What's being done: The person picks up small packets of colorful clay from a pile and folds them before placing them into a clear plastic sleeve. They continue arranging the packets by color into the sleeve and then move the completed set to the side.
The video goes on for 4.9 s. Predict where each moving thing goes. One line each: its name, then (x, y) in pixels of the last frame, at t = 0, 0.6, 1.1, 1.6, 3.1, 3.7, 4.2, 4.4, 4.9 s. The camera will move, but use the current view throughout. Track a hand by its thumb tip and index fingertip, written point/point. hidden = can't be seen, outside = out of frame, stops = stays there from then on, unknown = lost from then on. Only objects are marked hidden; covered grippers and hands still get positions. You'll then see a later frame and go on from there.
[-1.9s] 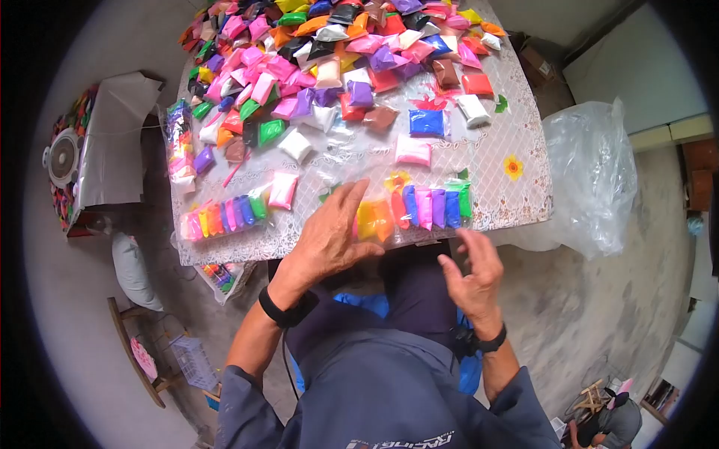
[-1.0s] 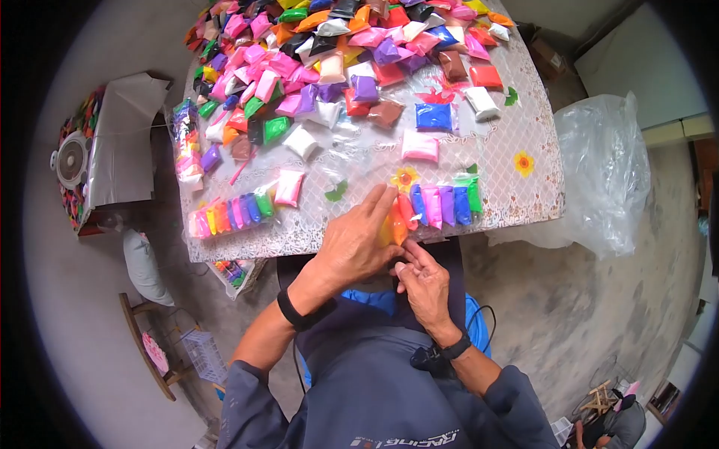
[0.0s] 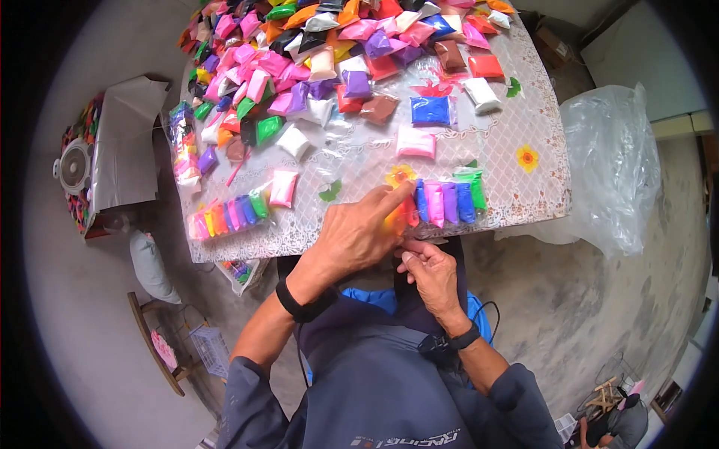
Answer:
coral-red clay packet: (410, 209) (412, 215) (407, 210) (407, 210) (407, 210) (397, 196) (383, 180) (409, 227) (433, 308)
left hand: (395, 230)/(408, 181) (399, 234)/(412, 188) (395, 233)/(400, 174) (393, 241)/(387, 174) (400, 196)/(387, 197) (381, 184)/(378, 187) (358, 170)/(365, 167) (385, 207)/(389, 210) (425, 286)/(426, 290)
right hand: (405, 252)/(400, 242) (408, 245)/(403, 238) (422, 237)/(428, 232) (419, 246)/(425, 237) (443, 264)/(444, 257) (441, 267)/(439, 261) (459, 256)/(455, 250) (478, 246)/(463, 247) (454, 307)/(432, 296)

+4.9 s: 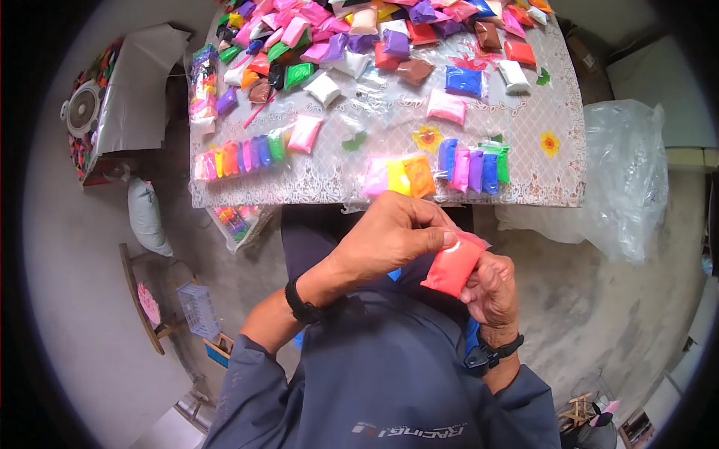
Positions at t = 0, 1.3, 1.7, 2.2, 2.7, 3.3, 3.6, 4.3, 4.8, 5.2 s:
coral-red clay packet: (454, 264) (420, 273) (415, 276) (406, 263) (409, 268) (399, 265) (394, 266) (386, 273) (384, 276) (380, 277)
left hand: (454, 234)/(452, 241) (404, 281)/(407, 269) (404, 285)/(407, 274) (397, 270)/(398, 252) (398, 274)/(400, 257) (392, 270)/(394, 261) (388, 272)/(387, 253) (370, 269)/(374, 260) stops
right hand: (478, 263)/(454, 252) (416, 284)/(421, 266) (409, 282)/(411, 274) (410, 268)/(409, 259) (410, 271)/(412, 262) (401, 268)/(401, 259) (396, 269)/(395, 260) (382, 273)/(380, 264) (389, 271)/(381, 264) (382, 276)/(376, 268)

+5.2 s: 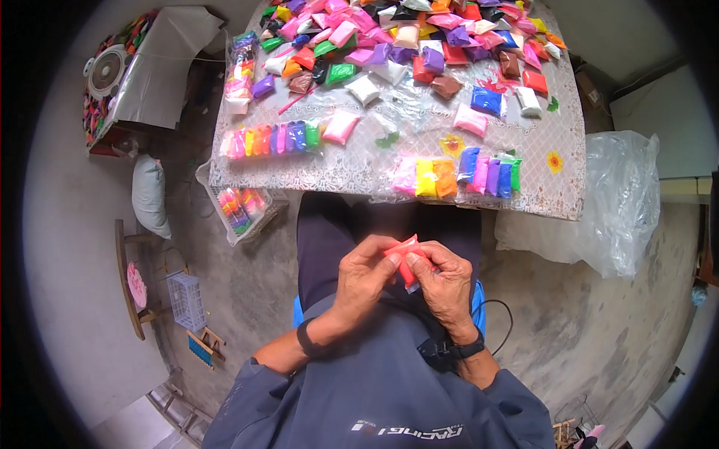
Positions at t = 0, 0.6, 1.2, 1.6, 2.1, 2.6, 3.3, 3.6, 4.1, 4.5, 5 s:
left hand: (398, 252)/(401, 245) (403, 257)/(405, 247) (394, 251)/(394, 238) (398, 255)/(398, 242) (399, 250)/(398, 242) (406, 254)/(405, 244) (401, 251)/(399, 245) (405, 256)/(403, 246) (406, 251)/(407, 241) (394, 248)/(399, 239) (388, 263)/(392, 254)
right hand: (412, 255)/(406, 248) (412, 251)/(405, 248) (403, 264)/(399, 258) (405, 258)/(399, 253) (404, 259)/(401, 260) (406, 253)/(401, 254) (407, 258)/(399, 250) (402, 258)/(399, 255) (403, 255)/(401, 258) (401, 259)/(398, 258) (395, 267)/(396, 258)

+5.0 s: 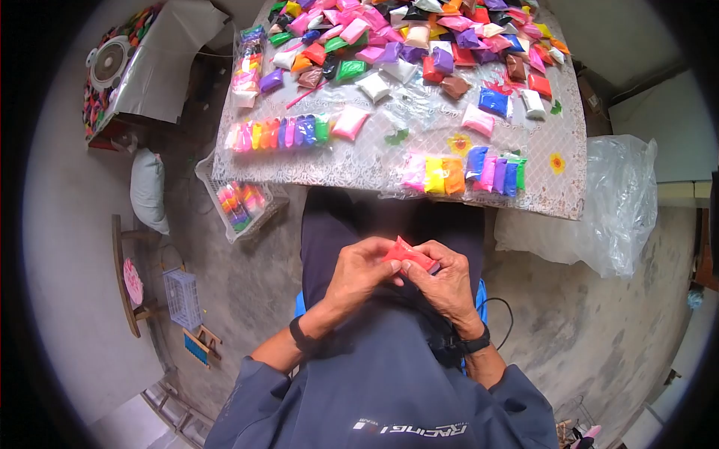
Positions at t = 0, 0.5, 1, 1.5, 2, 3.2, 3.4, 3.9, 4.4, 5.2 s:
coral-red clay packet: (409, 256) (409, 254) (410, 255) (404, 247) (405, 241) (398, 239) stops
left hand: (400, 257)/(403, 248) (403, 251)/(403, 245) (400, 247)/(401, 245) (401, 254)/(399, 248) (404, 246)/(404, 241) (404, 241)/(402, 232) (403, 234)/(403, 226) (398, 236)/(403, 225) (396, 230)/(401, 223) (405, 242)/(408, 226)
right hand: (407, 261)/(408, 253) (408, 251)/(405, 249) (408, 252)/(404, 253) (407, 249)/(400, 243) (408, 246)/(402, 241) (401, 245)/(398, 247) (400, 238)/(397, 242) (397, 242)/(395, 245) (392, 245)/(391, 240) (399, 248)/(396, 240)

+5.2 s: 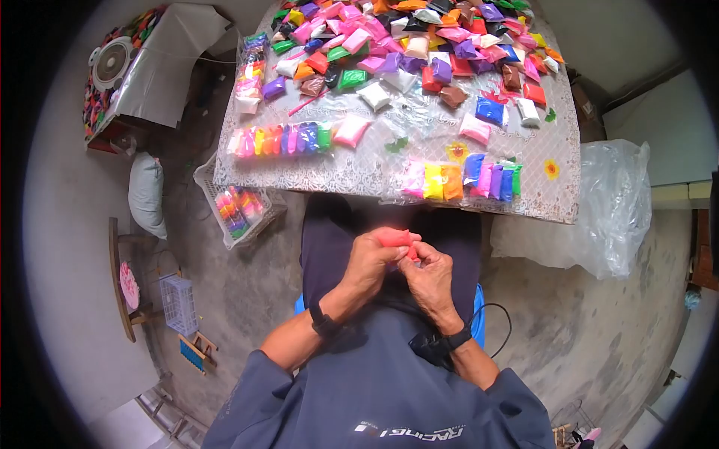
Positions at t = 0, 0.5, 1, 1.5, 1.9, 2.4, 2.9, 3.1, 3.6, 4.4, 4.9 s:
coral-red clay packet: (397, 240) (392, 238) (393, 237) (396, 238) (396, 241) (390, 246) (401, 248) (407, 256) (397, 263) (398, 267) (399, 269)
left hand: (406, 246)/(408, 231) (394, 236)/(400, 224) (398, 228)/(403, 220) (399, 235)/(405, 223) (401, 242)/(402, 233) (394, 240)/(395, 237) (385, 237)/(393, 231) (385, 267)/(388, 228) (391, 264)/(390, 253) (397, 267)/(397, 253) (398, 269)/(396, 259)
right hand: (400, 252)/(397, 244) (395, 250)/(394, 235) (403, 242)/(397, 244) (406, 242)/(399, 248) (403, 247)/(399, 249) (397, 254)/(392, 251) (415, 249)/(406, 257) (426, 242)/(415, 254) (426, 249)/(405, 255) (406, 265)/(401, 263) (404, 267)/(399, 261)

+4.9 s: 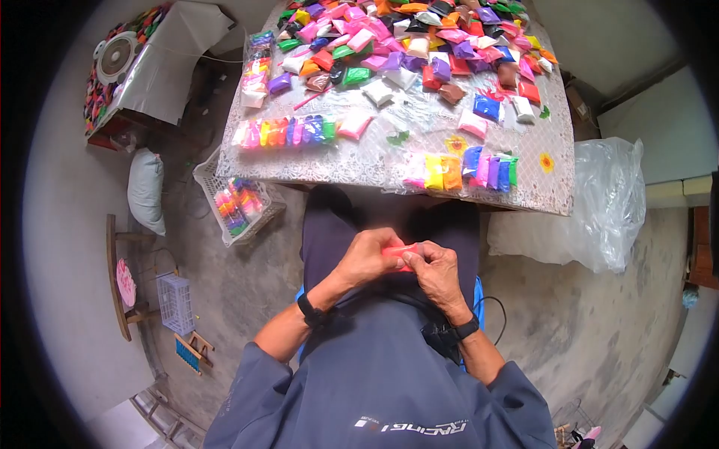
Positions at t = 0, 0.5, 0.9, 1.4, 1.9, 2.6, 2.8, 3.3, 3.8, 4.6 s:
coral-red clay packet: (401, 256) (398, 260) (406, 259) (412, 264) (413, 262) (407, 255) (407, 255) (405, 253) (402, 252) (415, 247)
left hand: (401, 256)/(398, 247) (401, 259)/(396, 252) (407, 257)/(401, 250) (417, 253)/(408, 253) (415, 250)/(408, 249) (405, 248)/(399, 245) (405, 248)/(398, 245) (404, 255)/(399, 244) (399, 252)/(395, 242) (413, 247)/(411, 241)
right hand: (406, 252)/(401, 247) (407, 252)/(405, 256) (417, 248)/(413, 254) (423, 248)/(418, 251) (423, 250)/(419, 254) (408, 254)/(406, 254) (407, 255)/(405, 254) (412, 251)/(409, 252) (410, 250)/(405, 249) (429, 236)/(421, 232)

